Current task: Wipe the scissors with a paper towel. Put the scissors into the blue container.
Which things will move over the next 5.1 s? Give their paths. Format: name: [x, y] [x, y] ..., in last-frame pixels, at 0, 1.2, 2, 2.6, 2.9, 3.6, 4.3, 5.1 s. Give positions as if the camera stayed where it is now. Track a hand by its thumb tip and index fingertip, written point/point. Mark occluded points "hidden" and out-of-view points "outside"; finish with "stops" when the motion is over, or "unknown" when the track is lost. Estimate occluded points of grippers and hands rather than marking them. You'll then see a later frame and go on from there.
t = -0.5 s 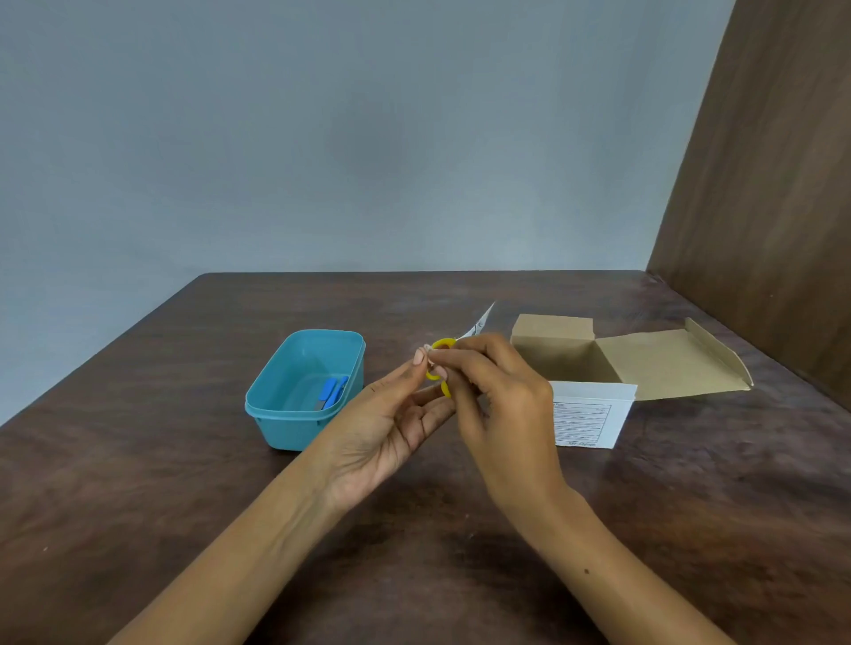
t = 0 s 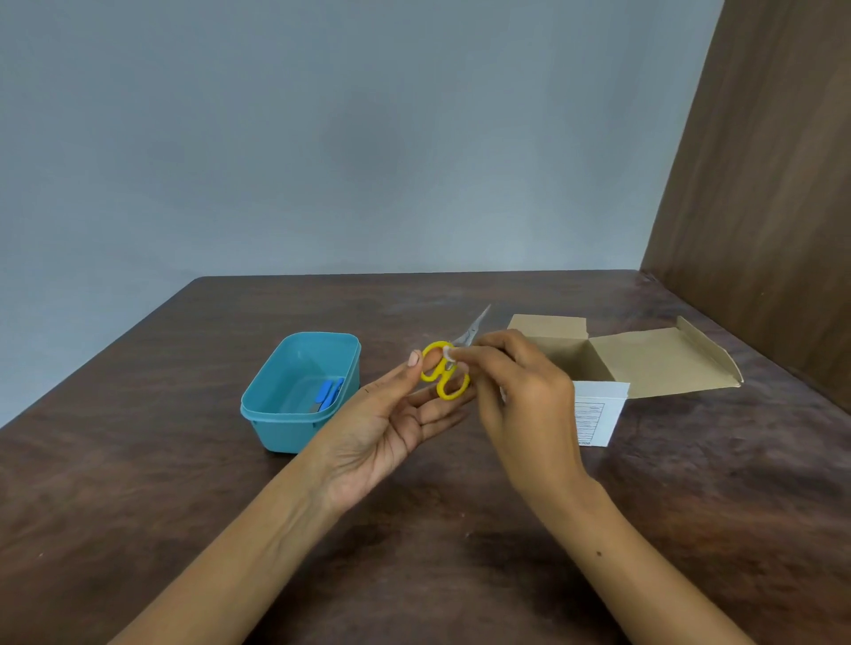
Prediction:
small yellow-handled scissors: [455, 356] [462, 366] [467, 368] [468, 366] [469, 361] [473, 364] [435, 341] [289, 366]
small piece of white paper towel: [449, 355] [468, 340] [496, 320] [482, 332] [518, 313] [511, 328] [510, 315] [423, 382]
left hand: [424, 358]/[458, 353] [433, 369]/[466, 367] [436, 371]/[471, 371] [436, 367]/[470, 370] [446, 367]/[472, 369] [443, 378]/[473, 375] [394, 341]/[421, 342] [305, 364]/[299, 345]
right hand: [477, 360]/[456, 347] [486, 349]/[475, 336] [514, 327]/[503, 314] [505, 343]/[492, 322] [530, 317]/[525, 305] [525, 336]/[519, 311] [524, 314]/[546, 304] [431, 379]/[434, 371]

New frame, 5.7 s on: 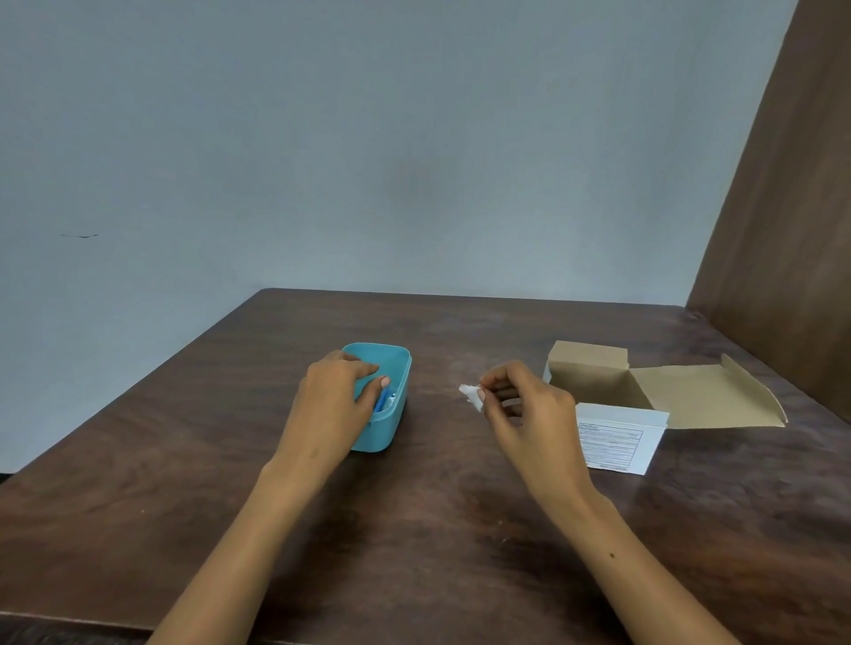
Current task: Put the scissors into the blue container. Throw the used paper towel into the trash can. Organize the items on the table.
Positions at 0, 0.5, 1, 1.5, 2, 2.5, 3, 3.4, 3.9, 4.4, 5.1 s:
small piece of white paper towel: [472, 395] [492, 387] [689, 533] outside hidden hidden hidden hidden hidden hidden hidden
left hand: [382, 372]/[374, 356] [450, 397]/[460, 371] [630, 535]/[647, 500] outside outside outside [603, 464]/[612, 433] [584, 450]/[549, 404] [597, 455]/[592, 416] [431, 411]/[433, 376] [342, 402]/[321, 380]
right hand: [480, 393]/[481, 384] [500, 385]/[504, 385] [706, 539]/[712, 529] outside outside outside [684, 479]/[688, 458] [616, 466]/[641, 447] [619, 459]/[634, 444] [468, 451]/[488, 406] [369, 428]/[383, 389]

